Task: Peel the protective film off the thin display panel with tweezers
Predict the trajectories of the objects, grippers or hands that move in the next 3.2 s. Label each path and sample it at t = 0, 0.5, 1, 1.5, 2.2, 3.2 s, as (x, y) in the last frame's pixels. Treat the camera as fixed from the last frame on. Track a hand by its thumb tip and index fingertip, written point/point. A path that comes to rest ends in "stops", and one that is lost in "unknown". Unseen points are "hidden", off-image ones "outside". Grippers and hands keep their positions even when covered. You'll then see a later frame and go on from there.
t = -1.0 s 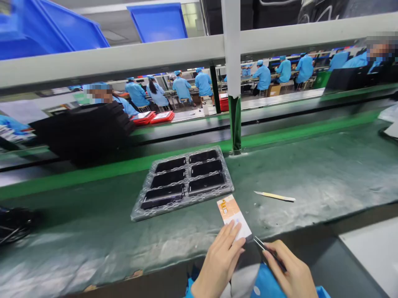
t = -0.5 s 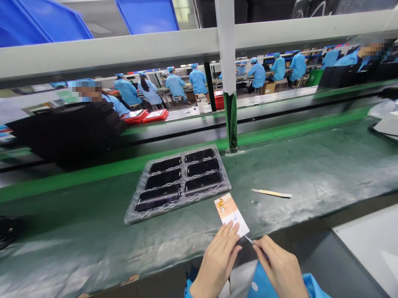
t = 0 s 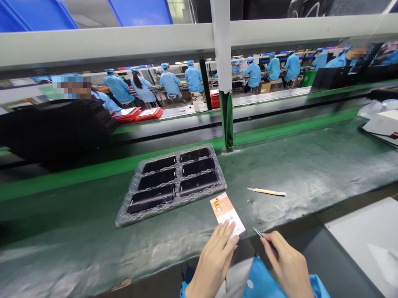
white and copper display panel: (228, 215) (227, 215) (221, 220) (220, 223) (218, 223) (217, 222)
metal tweezers: (264, 238) (265, 239) (257, 250) stops
left hand: (231, 245)/(239, 236) (232, 240)/(246, 228) (229, 247)/(235, 233) (223, 253)/(237, 243) (216, 257)/(231, 249) (215, 254)/(232, 246)
right hand: (265, 240)/(260, 243) (266, 242)/(261, 243) (261, 251)/(253, 250) (257, 249)/(251, 248) stops

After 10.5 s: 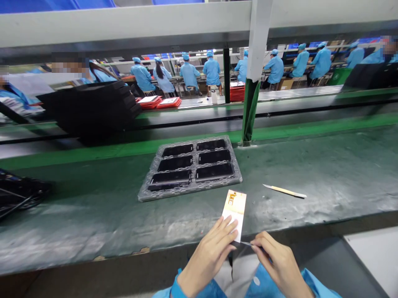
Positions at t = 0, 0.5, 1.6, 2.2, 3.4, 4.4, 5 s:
white and copper display panel: (233, 215) (233, 215) (234, 215) (233, 215) (235, 222) stops
metal tweezers: (250, 244) (251, 247) (248, 246) (251, 250) (243, 251) (239, 250) (240, 252)
left hand: (231, 244)/(239, 233) (231, 245)/(239, 234) (229, 242)/(237, 226) (224, 243)/(239, 246) (224, 252)/(233, 228) (222, 249)/(233, 227) (223, 248)/(233, 228)
right hand: (255, 246)/(250, 249) (253, 245)/(252, 255) (252, 249)/(251, 260) (246, 253)/(254, 258) (243, 252)/(245, 259) (242, 248)/(245, 260) (241, 249)/(247, 266)

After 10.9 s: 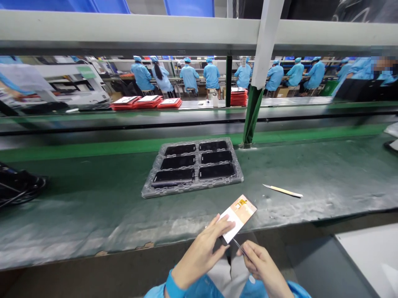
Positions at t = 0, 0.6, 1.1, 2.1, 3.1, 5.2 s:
left hand: (222, 243)/(234, 224) (222, 242)/(234, 224) (222, 243)/(234, 223) (222, 243)/(234, 224) (223, 243)/(233, 221) (232, 228)/(236, 231)

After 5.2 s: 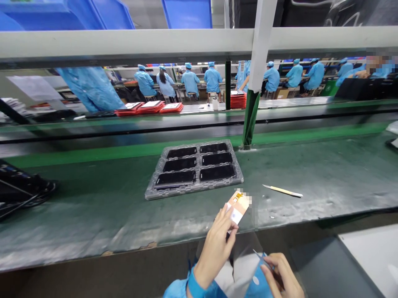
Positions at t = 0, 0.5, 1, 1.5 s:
white and copper display panel: (236, 211) (233, 210) (241, 208) (249, 201)
metal tweezers: hidden (265, 249) (273, 250) (275, 238)
left hand: (232, 228)/(237, 231) (244, 235)/(252, 241) (240, 201)/(244, 204) (246, 197)/(251, 198)

